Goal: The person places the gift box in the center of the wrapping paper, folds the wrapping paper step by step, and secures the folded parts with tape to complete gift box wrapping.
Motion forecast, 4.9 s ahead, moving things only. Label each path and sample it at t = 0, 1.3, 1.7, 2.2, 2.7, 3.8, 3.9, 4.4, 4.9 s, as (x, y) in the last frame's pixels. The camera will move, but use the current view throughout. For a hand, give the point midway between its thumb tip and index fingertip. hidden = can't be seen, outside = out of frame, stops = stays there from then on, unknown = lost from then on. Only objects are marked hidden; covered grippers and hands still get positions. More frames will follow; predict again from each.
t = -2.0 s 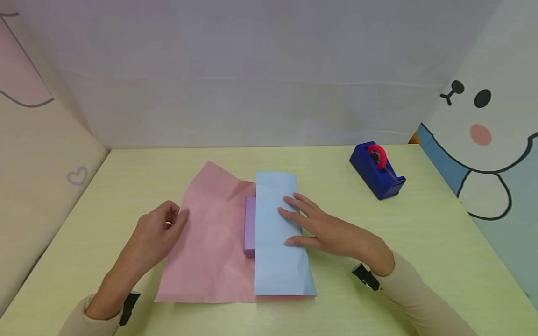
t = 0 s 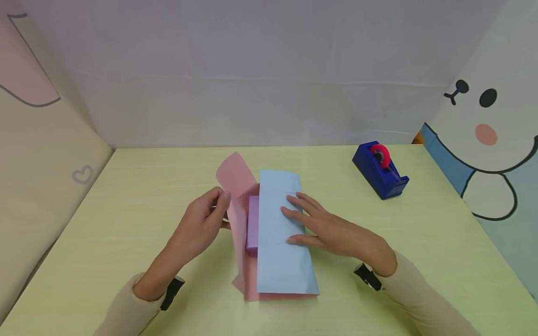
blue and pink wrapping paper: (267, 231) (276, 232) stops
left hand: (229, 203) (263, 213) (264, 212) (262, 209) (266, 207) (283, 217) (282, 217) (277, 223) (277, 223)

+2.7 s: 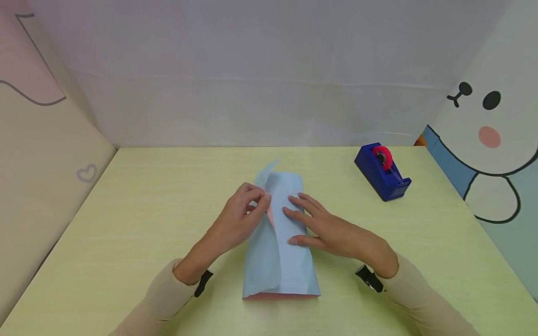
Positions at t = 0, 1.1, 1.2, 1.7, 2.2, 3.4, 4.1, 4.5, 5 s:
left hand: (268, 207) (284, 218) (284, 217) (279, 223) (279, 223) (264, 219) stops
right hand: (288, 226) (292, 227) (294, 228) (296, 219) (297, 222) (297, 218) (301, 213) (300, 207) (299, 212)

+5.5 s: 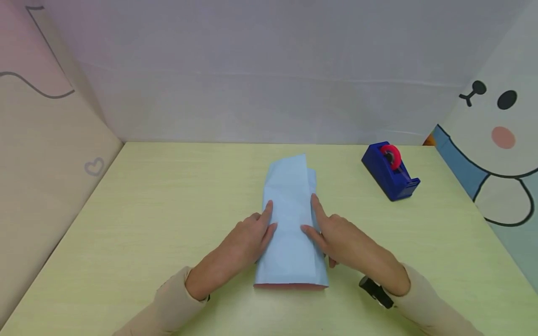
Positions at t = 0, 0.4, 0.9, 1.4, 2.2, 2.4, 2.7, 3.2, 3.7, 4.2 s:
right hand: (306, 215) (306, 209) (301, 204) (301, 199) (297, 208) (297, 209) (301, 210) (321, 201) (340, 194) (361, 187)

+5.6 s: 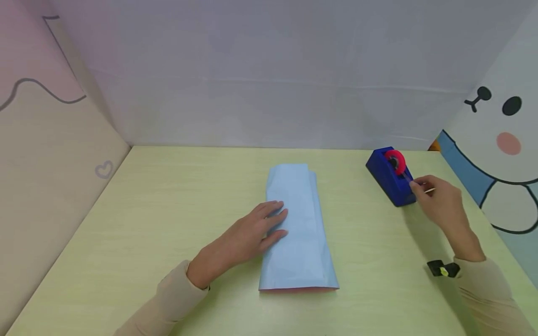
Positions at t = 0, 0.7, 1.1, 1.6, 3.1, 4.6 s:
piece of clear tape: (410, 182) (412, 184) (416, 186) (416, 191) (403, 199) (362, 202)
right hand: (412, 183) (414, 182) (416, 186) (417, 192) (403, 200) (362, 204)

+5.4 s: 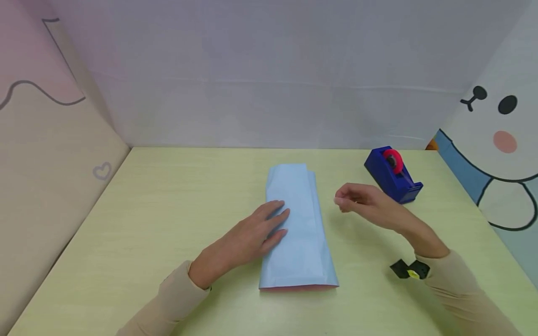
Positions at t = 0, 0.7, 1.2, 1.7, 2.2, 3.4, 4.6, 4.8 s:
piece of clear tape: (336, 201) (315, 205) (310, 208) (310, 209) stops
right hand: (336, 204) (316, 210) (310, 214) (312, 211) (313, 211) (317, 214) stops

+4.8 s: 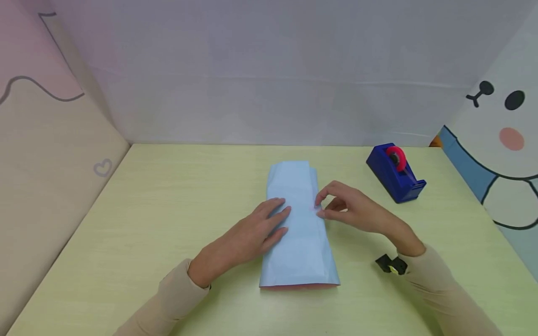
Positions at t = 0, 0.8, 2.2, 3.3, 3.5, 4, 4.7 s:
left hand: (286, 221) (287, 223) (286, 229) (279, 231) (280, 232) (276, 225) (275, 224)
right hand: (318, 211) (313, 214) (314, 229) (309, 234) stops

